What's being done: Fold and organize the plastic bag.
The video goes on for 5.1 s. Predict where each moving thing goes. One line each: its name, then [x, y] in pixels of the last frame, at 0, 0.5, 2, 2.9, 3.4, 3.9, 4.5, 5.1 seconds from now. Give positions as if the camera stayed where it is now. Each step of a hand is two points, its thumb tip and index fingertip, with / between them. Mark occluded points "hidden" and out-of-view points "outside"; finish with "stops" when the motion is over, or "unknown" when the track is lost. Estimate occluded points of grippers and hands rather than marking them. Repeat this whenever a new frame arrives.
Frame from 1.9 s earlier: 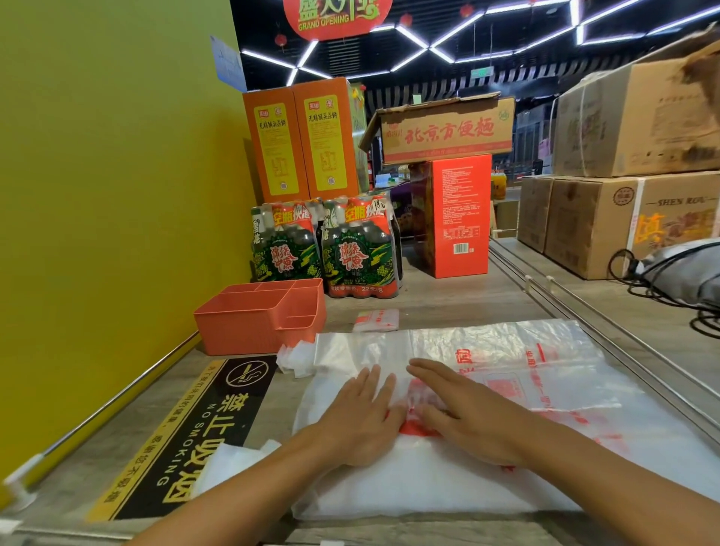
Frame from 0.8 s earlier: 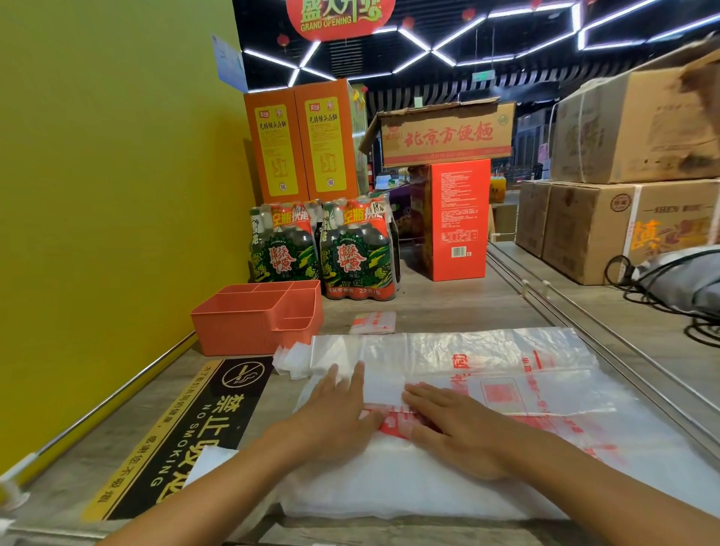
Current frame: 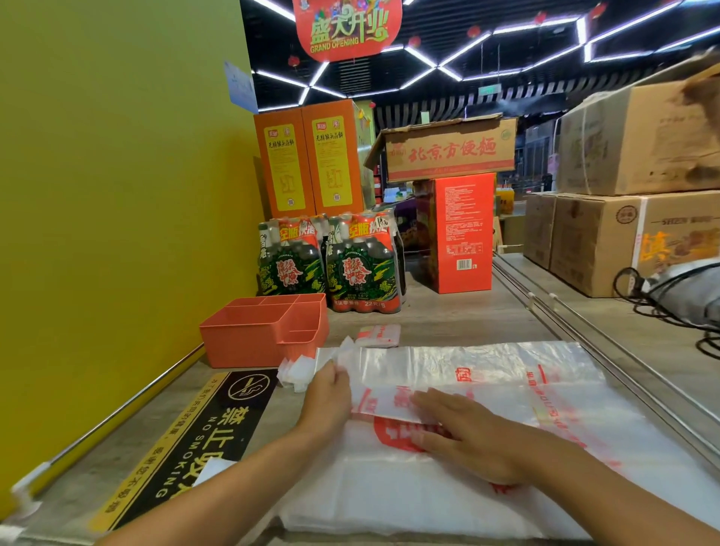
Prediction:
white plastic bag with red print: [388, 400] [407, 407] [396, 394] [413, 412] [397, 408] [393, 387] [435, 409] [432, 410]
left hand: [340, 369]/[356, 375] [400, 413]/[401, 379] [395, 389]/[406, 398] [401, 424]/[402, 383] [387, 404]/[377, 371] [366, 383]/[380, 349] [424, 425]/[421, 384] [400, 418]/[423, 396]
right hand: [417, 433]/[409, 392] [414, 438]/[408, 405] [414, 438]/[405, 397] [417, 436]/[414, 390] [415, 438]/[405, 401] [418, 437]/[411, 399] [457, 407]/[449, 369] [439, 435]/[433, 391]

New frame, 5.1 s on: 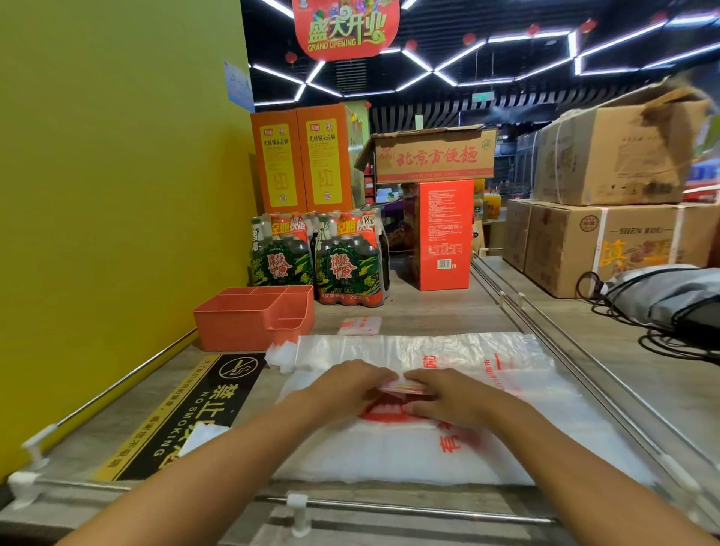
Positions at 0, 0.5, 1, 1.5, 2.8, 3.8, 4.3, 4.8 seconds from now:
white plastic bag with red print: [401, 385] [392, 375] [389, 362] [367, 305] [362, 328] [361, 321] stops
left hand: [374, 394]/[395, 376] [365, 379]/[374, 378] [366, 362]/[379, 360] [350, 307]/[373, 301] [357, 339]/[358, 319] [368, 393]/[385, 366] [357, 490]/[380, 397] [364, 487]/[390, 407]
right hand: [407, 407]/[404, 371] [408, 379]/[391, 378] [404, 369]/[380, 359] [387, 308]/[367, 300] [368, 337]/[367, 317] [402, 397]/[377, 366] [403, 483]/[376, 399] [417, 475]/[395, 414]

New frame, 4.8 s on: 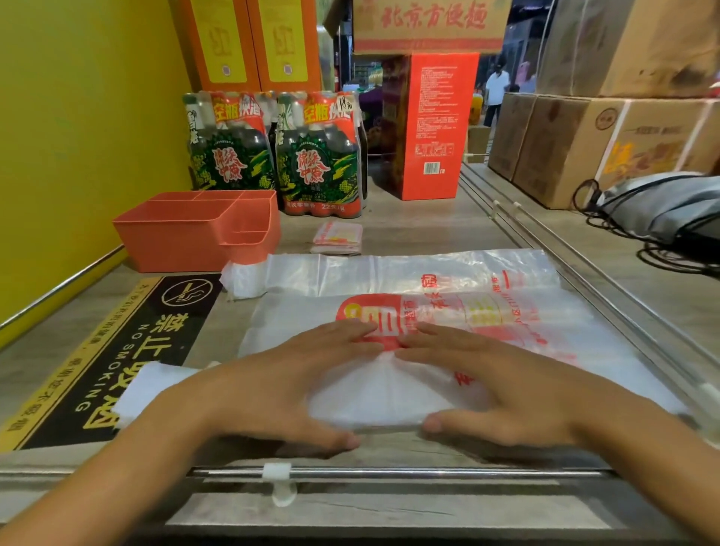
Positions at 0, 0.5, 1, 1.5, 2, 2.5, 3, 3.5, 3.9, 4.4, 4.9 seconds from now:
white plastic bag with red print: [416, 322] [411, 324] [401, 320] [398, 313] [397, 307] [398, 316] [404, 317] [397, 316] [395, 315] [393, 311] [394, 309]
left hand: [360, 438]/[389, 341] [353, 367]/[366, 347] [337, 344]/[370, 327] [245, 338]/[284, 316] [267, 316]/[308, 288] [381, 394]/[391, 344] [376, 392]/[391, 348] [328, 280]/[348, 254] [330, 286]/[341, 249] [339, 268]/[347, 255] [340, 273]/[344, 269]
right hand: [429, 424]/[395, 349] [434, 368]/[407, 356] [453, 354]/[435, 348] [571, 346]/[539, 328] [517, 340]/[479, 296] [415, 403]/[392, 352] [558, 384]/[530, 347] [482, 280]/[467, 247] [462, 286]/[444, 241] [453, 265]/[441, 239] [435, 285]/[416, 249]

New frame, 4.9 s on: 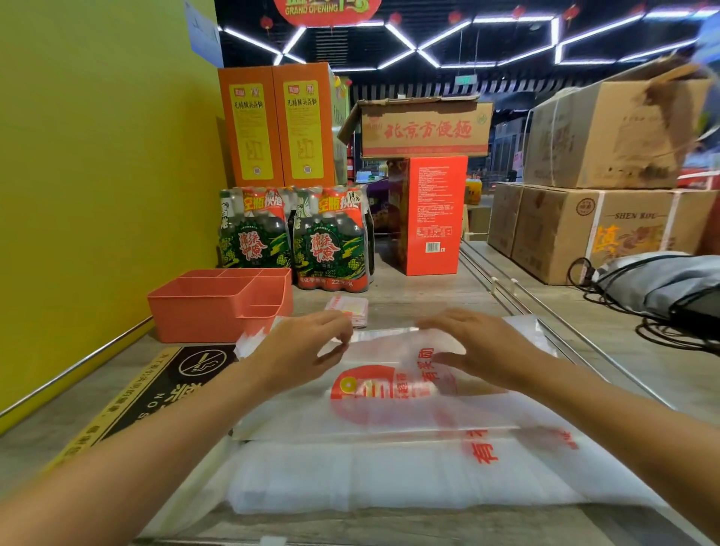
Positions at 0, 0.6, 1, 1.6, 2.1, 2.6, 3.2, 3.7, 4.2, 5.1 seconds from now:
white plastic bag with red print: [399, 383] [386, 394] [403, 407] [406, 408] [397, 399] [391, 369] [399, 372] [416, 387] [413, 382] [398, 384]
left hand: [344, 346]/[347, 343] [359, 401]/[363, 362] [356, 418]/[357, 380] [366, 446]/[374, 386] [323, 400]/[330, 405] [259, 355]/[278, 337] [384, 411]/[390, 389] [379, 416]/[387, 378] [383, 412]/[387, 377] [229, 404]/[252, 388]
right hand: [432, 359]/[414, 324] [367, 419]/[360, 379] [444, 415]/[434, 381] [454, 440]/[429, 387] [470, 396]/[465, 397] [480, 355]/[466, 321] [368, 409]/[364, 374] [481, 404]/[478, 372] [450, 394]/[452, 350] [426, 404]/[413, 378]

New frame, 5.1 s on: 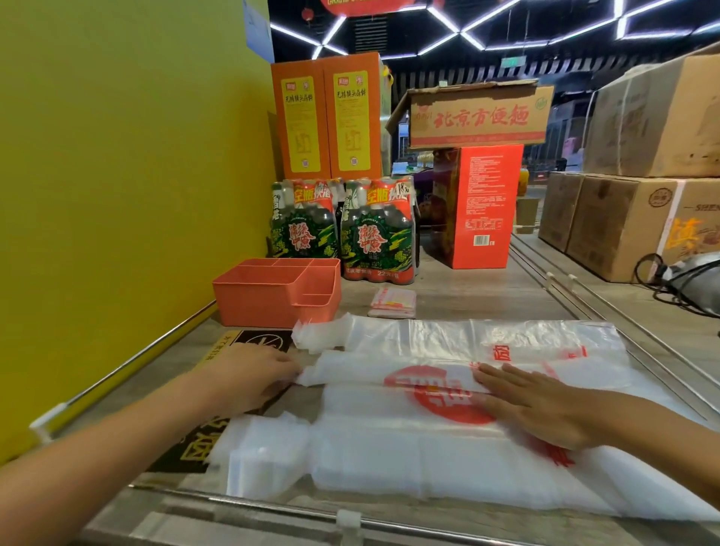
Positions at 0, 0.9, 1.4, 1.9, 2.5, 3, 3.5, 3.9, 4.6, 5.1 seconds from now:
white plastic bag with red print: [456, 377] [459, 373] [463, 376] [463, 374] [463, 374] [463, 376] [467, 372] [480, 372] [480, 370] [486, 369]
left hand: [289, 386]/[310, 372] [311, 330]/[328, 316] [350, 375]/[355, 340] [342, 368]/[337, 356] [337, 346]/[333, 316] [325, 353]/[314, 331] [341, 363]/[342, 330] [368, 358]/[387, 340] [406, 390]/[397, 348] [385, 365]/[367, 329]
right hand: [492, 398]/[469, 372] [379, 399]/[371, 377] [376, 405]/[372, 377] [371, 405]/[364, 366] [361, 404]/[350, 373] [362, 400]/[353, 364] [364, 397]/[357, 360] [397, 393]/[385, 374] [421, 396]/[404, 367] [423, 395]/[405, 363]

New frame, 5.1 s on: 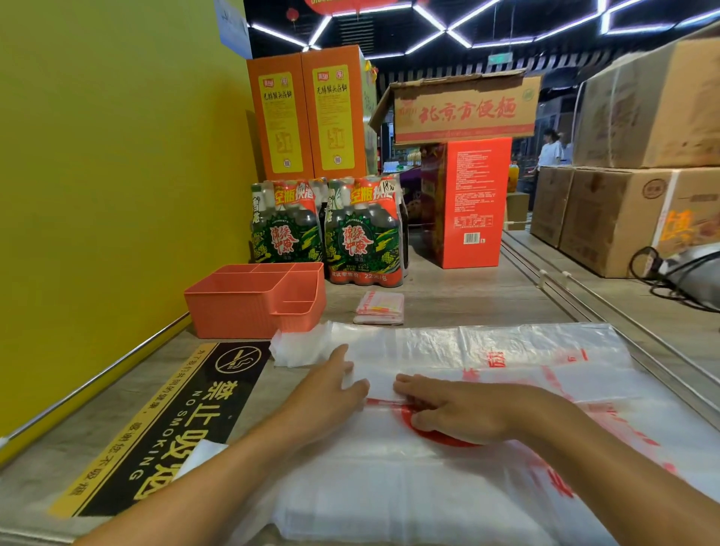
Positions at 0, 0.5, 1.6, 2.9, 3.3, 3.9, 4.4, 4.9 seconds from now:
white plastic bag with red print: [478, 379] [480, 382] [474, 384] [486, 386] [492, 388] [492, 384] [494, 391] [498, 390]
left hand: [369, 378]/[351, 339] [385, 379]/[375, 324] [362, 380]/[380, 359] [344, 373]/[333, 328] [376, 379]/[378, 365] [356, 394]/[366, 359] [363, 406]/[359, 358] [365, 365]/[363, 336]
right hand: [410, 412]/[391, 375] [413, 414]/[401, 383] [392, 418]/[380, 392] [391, 422]/[381, 381] [382, 423]/[369, 388] [390, 412]/[383, 380] [377, 426]/[366, 384] [373, 423]/[360, 372]

